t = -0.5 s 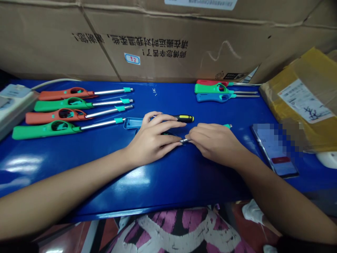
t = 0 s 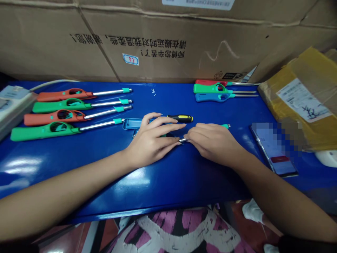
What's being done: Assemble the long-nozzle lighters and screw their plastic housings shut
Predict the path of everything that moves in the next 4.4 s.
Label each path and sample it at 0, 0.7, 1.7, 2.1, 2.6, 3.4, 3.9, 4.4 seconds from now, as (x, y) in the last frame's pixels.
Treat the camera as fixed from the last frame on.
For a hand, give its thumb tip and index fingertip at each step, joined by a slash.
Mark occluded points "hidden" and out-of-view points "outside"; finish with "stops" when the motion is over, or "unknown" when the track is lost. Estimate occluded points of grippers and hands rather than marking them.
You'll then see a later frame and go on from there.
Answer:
right hand: (191, 138)/(191, 142) (186, 139)/(183, 134) (185, 141)/(186, 140) (188, 140)/(187, 141) (187, 141)/(185, 138) (186, 141)/(185, 142) (186, 141)/(184, 143) (188, 140)/(184, 142)

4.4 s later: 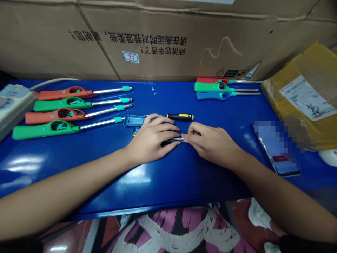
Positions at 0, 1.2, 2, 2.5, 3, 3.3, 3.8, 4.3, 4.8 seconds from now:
blue long-nozzle lighter body: (179, 139) (167, 136) stops
left hand: (179, 141)/(181, 137) (152, 141)/(153, 135) (161, 143)/(164, 141) (162, 144)/(164, 142) (162, 144)/(164, 142) (162, 144)/(164, 142) (160, 145)/(165, 143) (164, 144)/(164, 143) (164, 142)/(164, 141)
right hand: (189, 139)/(185, 141) (184, 139)/(180, 141) (178, 138)/(177, 141) (177, 140)/(178, 141) (175, 142)/(176, 140) (175, 141)/(177, 141) (175, 142)/(177, 142) (171, 143)/(176, 142) (173, 141)/(175, 143)

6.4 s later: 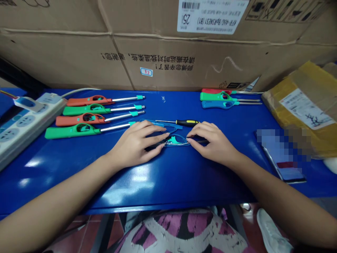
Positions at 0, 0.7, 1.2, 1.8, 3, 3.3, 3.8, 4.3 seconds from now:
left hand: (162, 146)/(170, 137) (166, 147)/(173, 141) (167, 149)/(173, 142) (164, 148)/(176, 141) (168, 155)/(178, 149) (156, 142)/(160, 142) (155, 146)/(155, 147) (159, 147)/(165, 143)
right hand: (189, 139)/(188, 140) (182, 144)/(178, 138) (180, 145)/(177, 142) (196, 139)/(195, 138) (188, 141)/(189, 141) (192, 140)/(196, 142) (192, 141)/(198, 143) (190, 140)/(194, 142)

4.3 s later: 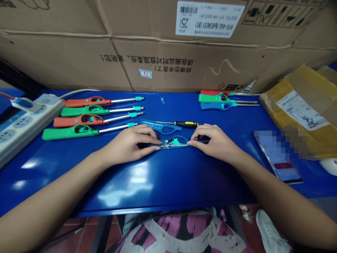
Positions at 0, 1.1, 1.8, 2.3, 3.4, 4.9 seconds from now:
blue plastic housing cover: (160, 128) (160, 128) (159, 127) (165, 129) (170, 141) (169, 140)
left hand: (158, 148)/(164, 144) (158, 147)/(163, 146) (146, 127)/(147, 118) (145, 128)/(143, 128) (160, 149)/(164, 140) (158, 148)/(158, 140)
right hand: (189, 141)/(193, 143) (183, 153)/(176, 148) (193, 145)/(195, 142) (196, 129)/(192, 126) (193, 146)/(193, 145) (190, 142)/(189, 140)

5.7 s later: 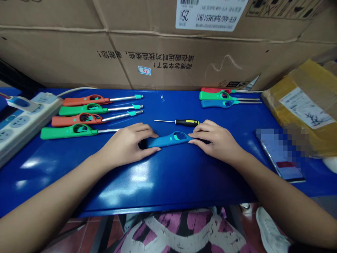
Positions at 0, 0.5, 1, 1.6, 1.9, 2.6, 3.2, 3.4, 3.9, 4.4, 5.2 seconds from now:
blue long-nozzle lighter body: (178, 141) (178, 142) (177, 141) (177, 142) (177, 143) (176, 149) (176, 149) (177, 151) (177, 149) (178, 147) (180, 141)
blue plastic housing cover: (169, 140) (170, 139) (170, 138) (170, 139) (170, 140) (169, 148) (170, 147) (173, 150) (172, 146) (172, 146) (174, 139)
left hand: (159, 148)/(159, 139) (158, 147)/(159, 137) (159, 145)/(160, 137) (163, 147)/(164, 144) (163, 149)/(163, 148) (169, 154)/(168, 151) (167, 154)/(171, 144) (166, 156)/(174, 144) (171, 139)/(174, 138) (172, 154)/(177, 146) (169, 137)/(169, 135)
right hand: (191, 140)/(188, 138) (192, 142)/(190, 139) (193, 140)/(192, 137) (188, 142)/(186, 135) (188, 142)/(186, 139) (181, 150)/(180, 145) (182, 151)/(180, 142) (186, 150)/(182, 144) (177, 160)/(175, 139) (181, 152)/(177, 143) (183, 148)/(181, 129)

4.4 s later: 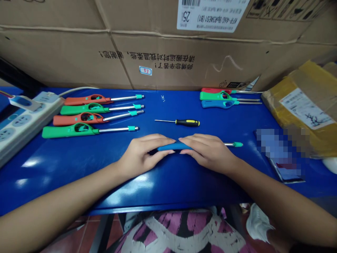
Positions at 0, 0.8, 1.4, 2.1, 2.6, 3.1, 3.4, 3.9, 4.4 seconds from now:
blue long-nozzle lighter body: (179, 147) (181, 141) (179, 146) (185, 143) stops
blue plastic housing cover: (173, 145) (174, 139) (172, 145) (180, 141) stops
black and yellow screwdriver: (181, 122) (181, 122) (181, 122) (180, 121) (183, 110) (190, 114) (186, 124) (199, 120) (198, 128)
small silver screw: hidden hidden hidden hidden (163, 100) (159, 109) (156, 123) (165, 138) (168, 143)
left hand: (172, 153)/(177, 145) (170, 136)/(170, 135) (175, 151)/(175, 145) (168, 148)/(173, 137) (168, 149)/(173, 138) (163, 137)/(163, 124) (158, 127)/(157, 123) (164, 140)/(166, 140) (167, 146)/(169, 146)
right hand: (182, 151)/(177, 142) (183, 147)/(181, 129) (182, 147)/(180, 143) (186, 124)/(186, 121) (186, 114)/(188, 114) (197, 114)/(197, 117) (193, 122)/(193, 125) (212, 108)/(207, 112) (205, 115)/(203, 122)

